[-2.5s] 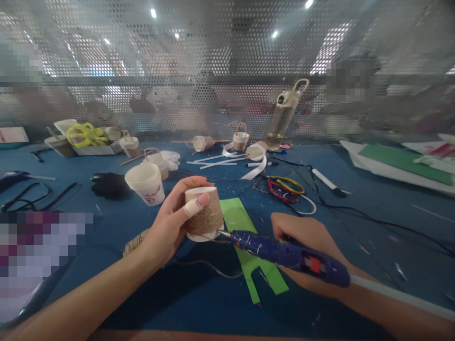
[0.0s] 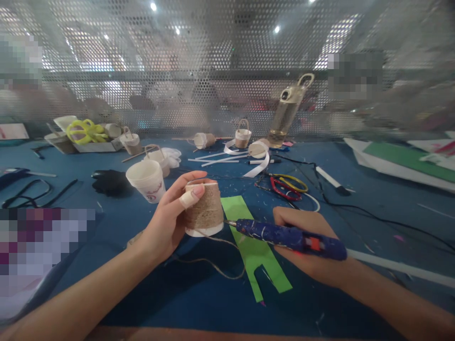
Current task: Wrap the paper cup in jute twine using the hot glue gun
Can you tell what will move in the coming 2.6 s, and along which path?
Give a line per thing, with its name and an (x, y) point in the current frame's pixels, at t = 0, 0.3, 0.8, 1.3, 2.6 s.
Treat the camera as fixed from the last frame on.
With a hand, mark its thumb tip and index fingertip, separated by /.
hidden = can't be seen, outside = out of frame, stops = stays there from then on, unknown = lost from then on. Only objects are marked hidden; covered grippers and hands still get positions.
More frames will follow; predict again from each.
twine-wrapped paper cup: (203, 208) (204, 209) (204, 208) (208, 209) (213, 216)
blue hot glue gun: (294, 240) (295, 242) (298, 232) (285, 223) (285, 212)
jute twine strand: (217, 268) (217, 268) (217, 268) (223, 263) (244, 237)
left hand: (204, 184)/(205, 175) (205, 185)/(206, 176) (204, 183)/(203, 176) (207, 185)/(202, 179) (218, 194)/(212, 189)
right hand: (274, 237)/(293, 242) (275, 240)/(293, 245) (274, 230)/(291, 238) (245, 240)/(265, 237) (250, 221)/(270, 230)

